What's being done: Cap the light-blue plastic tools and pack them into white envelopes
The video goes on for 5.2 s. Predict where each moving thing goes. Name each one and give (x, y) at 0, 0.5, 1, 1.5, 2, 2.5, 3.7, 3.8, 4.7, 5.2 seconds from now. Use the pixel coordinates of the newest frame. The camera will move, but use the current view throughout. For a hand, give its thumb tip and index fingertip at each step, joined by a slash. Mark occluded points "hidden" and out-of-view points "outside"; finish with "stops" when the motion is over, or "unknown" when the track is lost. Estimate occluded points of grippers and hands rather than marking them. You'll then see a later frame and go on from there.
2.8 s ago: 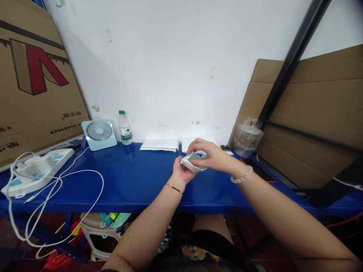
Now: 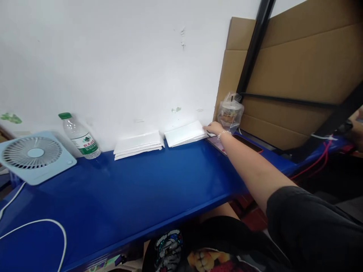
white padded envelope: (185, 133) (186, 128) (185, 165) (164, 153) (165, 133) (159, 132) (140, 174) (131, 178) (126, 177) (126, 177)
right hand: (203, 128)/(208, 128) (199, 121)/(199, 119) (204, 160)/(201, 169) (197, 145)/(194, 143) (190, 145)/(188, 143) (185, 147)/(186, 150) (195, 147)/(199, 155) (192, 151)/(197, 157) (193, 149)/(193, 149) (195, 158)/(196, 157)

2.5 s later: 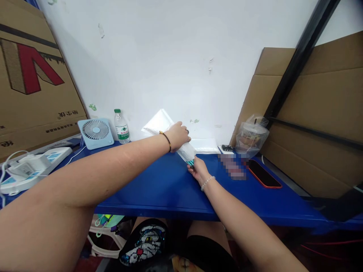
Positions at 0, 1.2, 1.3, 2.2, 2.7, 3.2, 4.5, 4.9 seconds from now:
white padded envelope: (169, 134) (149, 164) (141, 163) (138, 161) stops
light-blue plastic tool: hidden hidden hidden hidden hidden hidden (192, 168) (184, 160)
left hand: (176, 148)/(186, 143) (145, 172)/(155, 147) (162, 168)/(167, 148) (180, 160)/(180, 158) (182, 166)/(181, 166) (181, 161)/(180, 161) (188, 169)/(186, 169) (183, 163)/(182, 160)
right hand: (190, 154)/(190, 157) (200, 157)/(203, 166) (196, 160)/(200, 167) (199, 159)/(199, 160) (197, 167)/(199, 168) (197, 160)/(199, 162) (197, 167)/(199, 168) (202, 164)/(202, 163)

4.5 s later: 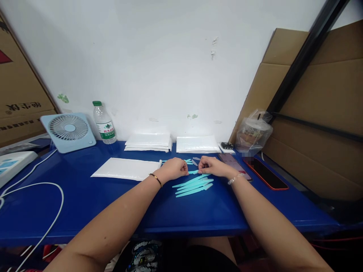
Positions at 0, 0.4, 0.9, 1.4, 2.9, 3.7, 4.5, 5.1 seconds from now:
light-blue plastic tool: (194, 191) (194, 191) (194, 191) (194, 191) (194, 191) (194, 191) (190, 156) (192, 158)
light-blue plastic tool: (192, 172) (183, 163) hidden hidden hidden hidden hidden hidden
small clear plastic cap: hidden hidden hidden hidden hidden hidden (209, 150) (200, 157)
left hand: (188, 173)/(185, 173) (182, 166)/(180, 163) (180, 166)/(182, 168) (196, 181)/(191, 179) (183, 169)/(180, 167) (188, 170)/(185, 166) (186, 158)/(185, 162) (189, 160)/(186, 163)
right hand: (198, 172)/(201, 171) (204, 167)/(204, 166) (200, 165)/(203, 164) (208, 180)/(209, 177) (201, 166)/(204, 164) (208, 182)/(206, 176) (210, 151)/(209, 151) (202, 156)/(205, 160)

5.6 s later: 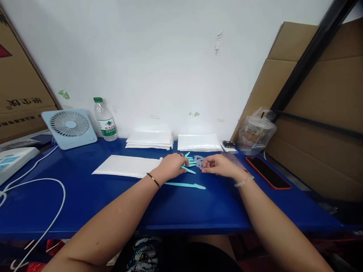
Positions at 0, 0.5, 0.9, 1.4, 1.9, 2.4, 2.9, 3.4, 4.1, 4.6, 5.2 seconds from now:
light-blue plastic tool: (186, 168) (192, 158) (192, 157) (191, 156) (193, 157) (186, 177) stops
light-blue plastic tool: hidden hidden hidden hidden hidden (186, 163) (191, 164) (189, 146) (185, 176) stops
light-blue plastic tool: hidden hidden hidden hidden hidden hidden hidden hidden (190, 159) (185, 171) (185, 171)
small clear plastic cap: (202, 166) (204, 156) (203, 154) (206, 151) (201, 155) (199, 176) hidden hidden hidden hidden hidden
small clear plastic cap: hidden hidden hidden hidden hidden hidden (204, 158) (208, 148) (199, 157) hidden hidden
small clear plastic cap: hidden hidden hidden hidden hidden hidden hidden hidden hidden (199, 163) (204, 152)
left hand: (187, 173)/(188, 169) (189, 158)/(188, 161) (190, 158)/(189, 161) (190, 156)/(189, 160) (191, 157)/(189, 162) (187, 169)/(185, 164) (181, 161)/(181, 164) (184, 154)/(181, 158) (188, 160)/(181, 168) (179, 165)/(179, 166) (181, 155)/(180, 159)
right hand: (203, 175)/(204, 172) (205, 157)/(204, 157) (205, 152)/(204, 155) (209, 152)/(207, 149) (204, 157)/(202, 153) (207, 168)/(204, 166) (206, 158)/(205, 160) (210, 152)/(208, 149) (205, 158)/(202, 158) (202, 167)/(198, 166) (206, 153)/(205, 152)

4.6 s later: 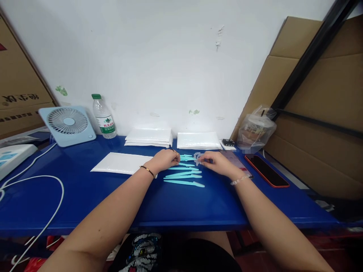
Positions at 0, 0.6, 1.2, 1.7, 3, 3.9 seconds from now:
light-blue plastic tool: (185, 160) (187, 154) (189, 155) (190, 156) (189, 155) (186, 171)
small clear plastic cap: (198, 161) (203, 150) (197, 153) (196, 155) (200, 153) hidden
left hand: (178, 163)/(178, 163) (180, 153)/(179, 156) (183, 154)/(181, 157) (184, 155)/(183, 158) (185, 156)/(182, 158) (181, 161)/(182, 157)
right hand: (201, 165)/(197, 164) (205, 151)/(204, 150) (201, 152)/(199, 155) (199, 153)/(197, 157) (203, 155)/(201, 151) (209, 159)/(207, 159)

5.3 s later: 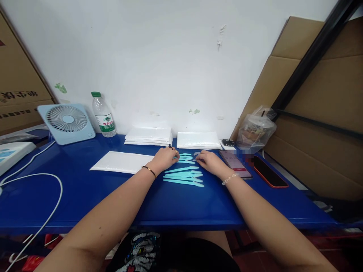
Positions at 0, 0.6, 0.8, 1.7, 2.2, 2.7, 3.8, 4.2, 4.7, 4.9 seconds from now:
light-blue plastic tool: (185, 160) (185, 164) (184, 168) (184, 168) hidden hidden hidden hidden hidden hidden
left hand: (178, 159)/(178, 159) (178, 161)/(177, 162) (179, 162)/(177, 162) (181, 157)/(179, 159) (182, 161)/(182, 159) (177, 158)/(176, 159) (178, 157)/(177, 154) (174, 157)/(174, 157) (177, 158)/(177, 159) (183, 169)/(182, 154)
right hand: (199, 161)/(196, 161) (202, 158)/(201, 157) (202, 157)/(201, 157) (200, 159)/(197, 158) (205, 156)/(201, 155) (200, 158)/(199, 160) (199, 155)/(195, 153) (198, 157)/(197, 159) (194, 158)/(192, 160) (192, 169)/(189, 157)

